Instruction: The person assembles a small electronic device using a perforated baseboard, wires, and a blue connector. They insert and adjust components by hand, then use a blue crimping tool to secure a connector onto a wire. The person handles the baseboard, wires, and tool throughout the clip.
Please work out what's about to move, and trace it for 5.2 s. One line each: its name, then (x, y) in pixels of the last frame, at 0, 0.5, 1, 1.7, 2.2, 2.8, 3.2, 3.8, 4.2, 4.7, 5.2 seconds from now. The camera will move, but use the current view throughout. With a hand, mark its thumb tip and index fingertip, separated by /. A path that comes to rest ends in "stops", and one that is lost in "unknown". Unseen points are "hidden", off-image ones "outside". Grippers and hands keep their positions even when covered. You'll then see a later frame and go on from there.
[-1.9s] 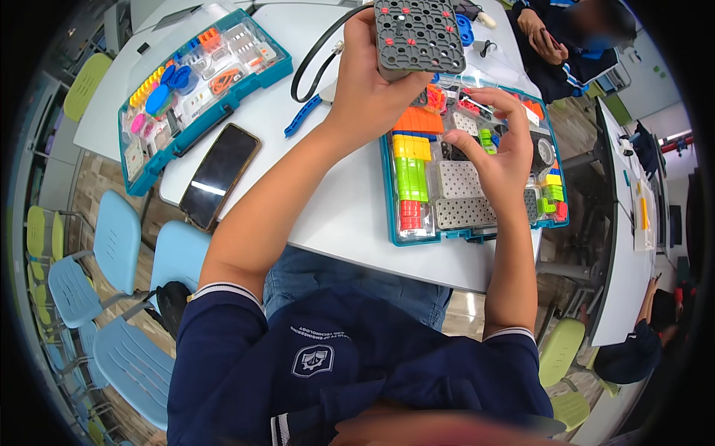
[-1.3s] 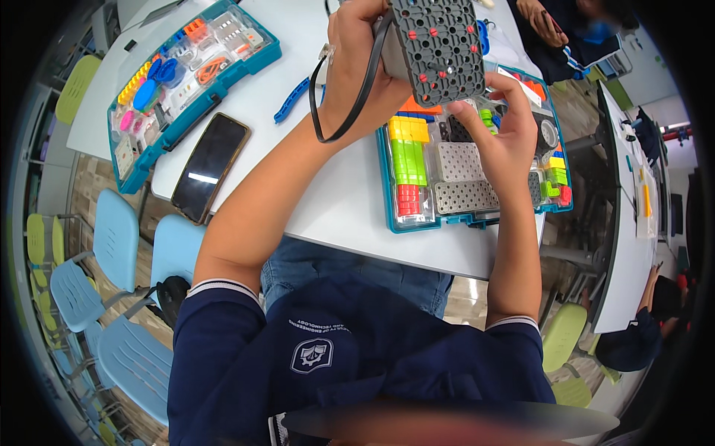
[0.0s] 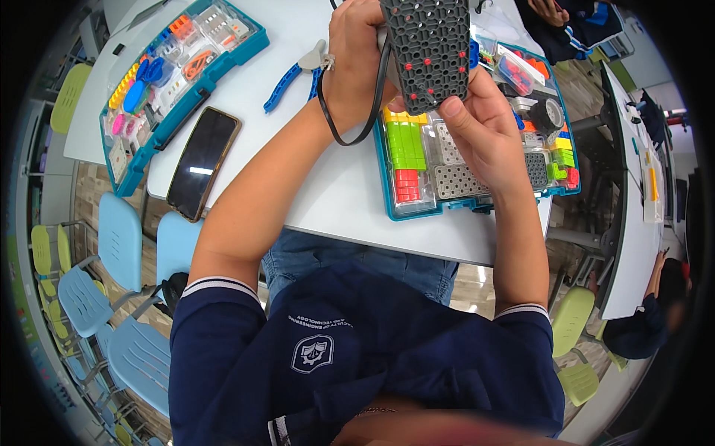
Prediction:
gray motor assembly with black cable and blue connectors: (393, 50) (393, 56) (393, 61) (401, 61) (404, 64) (404, 63) (414, 69) (405, 60) stops
dark gray perforated plate: (430, 50) (430, 55) (431, 60) (436, 59) (437, 62) (438, 61) (447, 66) (440, 57) stops
left hand: (387, 28)/(408, 19) (441, 56)/(437, 34) (434, 55)/(431, 32) (439, 84)/(436, 27) (428, 71)/(433, 27) (425, 69)/(432, 29) (432, 69)/(445, 29) (433, 64)/(433, 18) (426, 60)/(423, 14) (424, 60)/(428, 15) (428, 61)/(429, 18)
right hand: (444, 100)/(421, 67) (466, 75)/(436, 87) (464, 71)/(444, 97) (471, 70)/(447, 86) (473, 72)/(452, 93) (476, 70)/(452, 89) (480, 67)/(460, 94) (446, 87)/(432, 74) (449, 84)/(440, 96) (455, 87)/(440, 99) (456, 85)/(441, 94)

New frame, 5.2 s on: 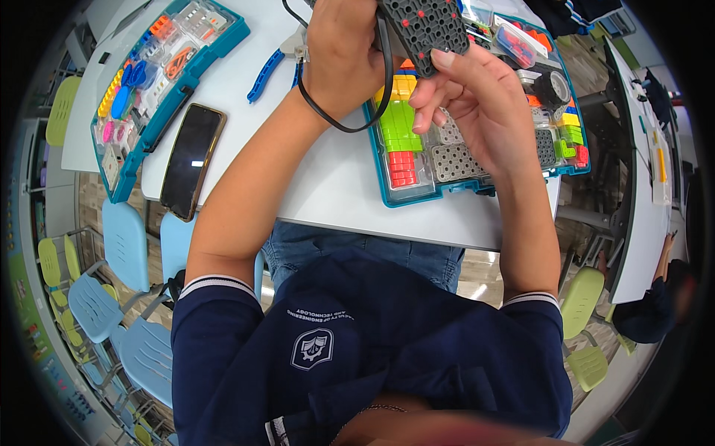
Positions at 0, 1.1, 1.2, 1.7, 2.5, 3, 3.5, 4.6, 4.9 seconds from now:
gray motor assembly with black cable and blue connectors: (390, 33) (406, 47) (408, 47) (408, 48) (397, 41) (392, 37) (394, 38) (398, 41) (402, 43)
dark gray perforated plate: (427, 30) (443, 44) (445, 45) (448, 44) (437, 40) (433, 36) (436, 38) (442, 39) (442, 41)
left hand: (416, 34)/outside (431, 53)/(436, 3) (434, 56)/(440, 4) (450, 72)/outside (430, 73)/outside (429, 58)/outside (431, 58)/outside (435, 54)/outside (441, 66)/outside
right hand: (448, 57)/(432, 68) (484, 32)/(455, 57) (491, 28)/(459, 51) (471, 51)/(466, 29) (526, 76)/(467, 3) (451, 56)/(436, 41) (446, 64)/(449, 46) (449, 62)/(449, 52) (485, 41)/(449, 27)

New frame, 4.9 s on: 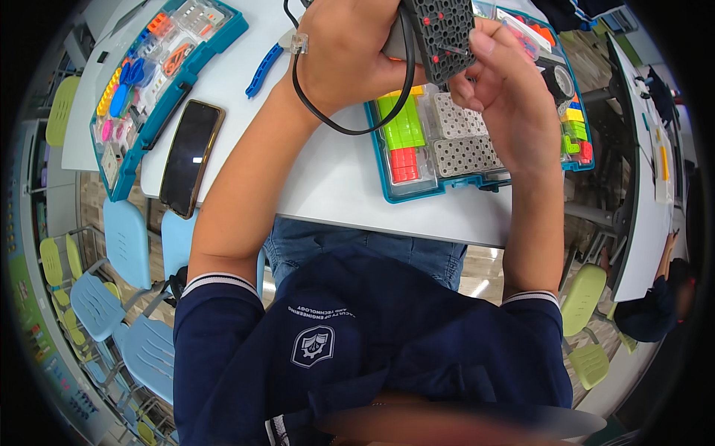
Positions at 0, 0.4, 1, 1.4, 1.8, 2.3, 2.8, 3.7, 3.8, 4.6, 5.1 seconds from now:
gray motor assembly with black cable and blue connectors: (402, 36) (427, 65) (428, 65) (424, 58) (391, 23) (407, 24) (410, 26) (410, 30) (408, 29) (389, 25) (397, 35)
dark gray perforated plate: (444, 33) (467, 51) (471, 50) (463, 49) (438, 22) (448, 21) (449, 22) (448, 25) (448, 25) (435, 16) (441, 31)
left hand: (442, 59)/outside (452, 80)/(460, 5) (455, 81)/(462, 12) (458, 72)/outside (430, 34)/outside (443, 47)/outside (450, 39)/outside (438, 25)/outside unknown
right hand: (487, 33)/(450, 19) (452, 52)/(450, 5) (479, 39)/(451, 14) (467, 32)/outside (470, 51)/(436, 36) (454, 49)/(458, 61) (454, 51)/(454, 69) (448, 52)/(460, 76) (452, 53)/(462, 75) (456, 42)/(451, 46) (479, 39)/(459, 41)

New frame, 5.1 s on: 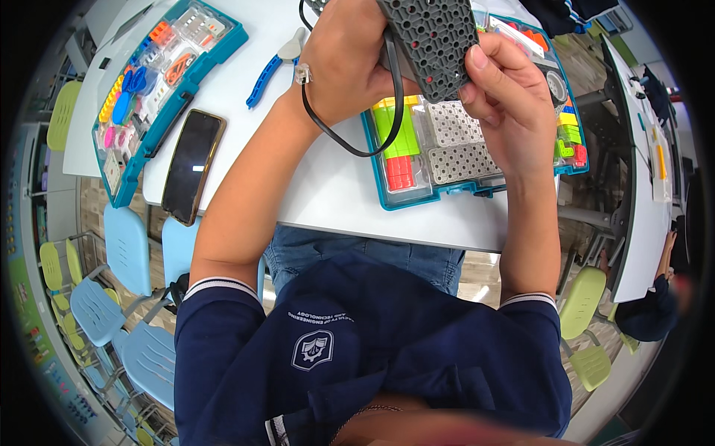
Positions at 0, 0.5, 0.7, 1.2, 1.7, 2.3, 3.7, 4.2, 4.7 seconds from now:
gray motor assembly with black cable and blue connectors: (391, 47) (398, 44) (392, 25) (309, 6) outside (267, 1) outside outside outside
dark gray perforated plate: (433, 42) (442, 42) (469, 44) (565, 33) (631, 92) (562, 66) (569, 96) (546, 157) (530, 147)
left hand: (424, 65)/outside (422, 60)/outside (416, 54)/outside outside outside outside stops
right hand: (470, 49)/(451, 51) (473, 47)/(452, 46) (494, 47)/(467, 43) (581, 47)/(562, 48) (629, 100)/(632, 98) (567, 60)/(563, 61) (581, 105)/(566, 94) (565, 146)/(566, 137) (544, 141)/(550, 132)

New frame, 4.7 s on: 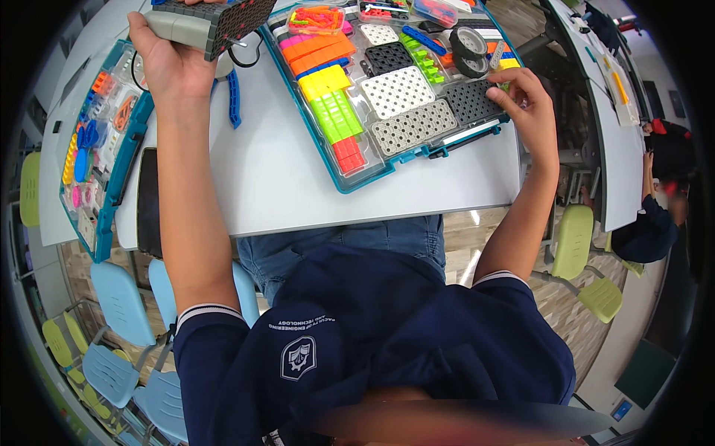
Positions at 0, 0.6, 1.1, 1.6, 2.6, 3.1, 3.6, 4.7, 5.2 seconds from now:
gray motor assembly with black cable and blue connectors: (199, 20) (230, 11) (241, 3) (236, 23) (236, 23) (230, 10) (234, 9) hidden (208, 33)
black wheel with gray hub: (469, 51) (464, 55) (489, 53) (85, 53) (52, 98) (60, 184) (69, 183) stops
left hand: (131, 29)/outside (167, 4)/outside (171, 1)/outside (176, 24)/outside (183, 18)/outside (193, 10)/outside (191, 9)/outside (180, 21)/outside (149, 27)/outside
right hand: (490, 92)/(494, 82) (458, 66)/(449, 23) (486, 62)/(482, 41) (146, 32)/(110, 16) (81, 80)/(59, 72) (74, 192)/(61, 185) (82, 184)/(73, 180) unknown

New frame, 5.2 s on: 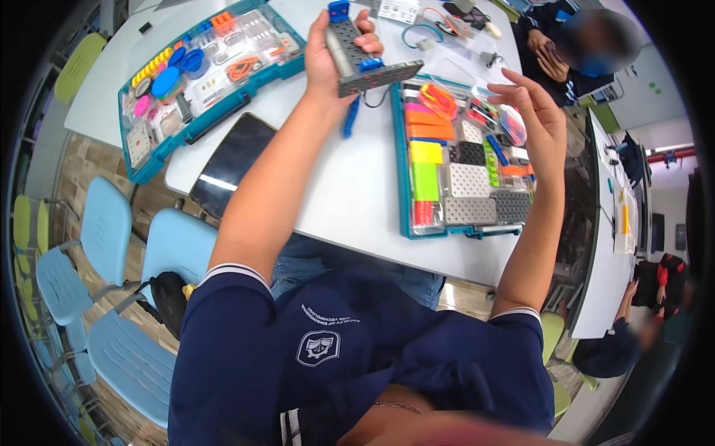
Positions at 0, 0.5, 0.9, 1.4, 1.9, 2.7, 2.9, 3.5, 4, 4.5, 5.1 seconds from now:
gray motor assembly with black cable and blue connectors: (355, 54) (397, 79) (441, 108) (430, 129) (424, 129) (424, 136) (425, 133) (428, 131) (426, 130) (428, 135) (431, 133)
left hand: (315, 12)/(363, 15) (349, 13)/(402, 38) (433, 69)/(453, 72) (426, 88)/(441, 96) (428, 88)/(448, 98) (427, 88)/(445, 99) (426, 88)/(446, 99) (426, 89)/(442, 97) (424, 83)/(451, 95) (427, 86)/(452, 101) (425, 83)/(445, 100)
right hand: (518, 88)/(501, 71) (444, 137)/(477, 88) (465, 145)/(490, 115) (448, 158)/(454, 146) (449, 157)/(453, 147) (448, 155)/(456, 155) (448, 151)/(456, 154) (451, 148)/(455, 156) (430, 156)/(436, 147) (431, 158)/(438, 150) (424, 163)/(435, 136)

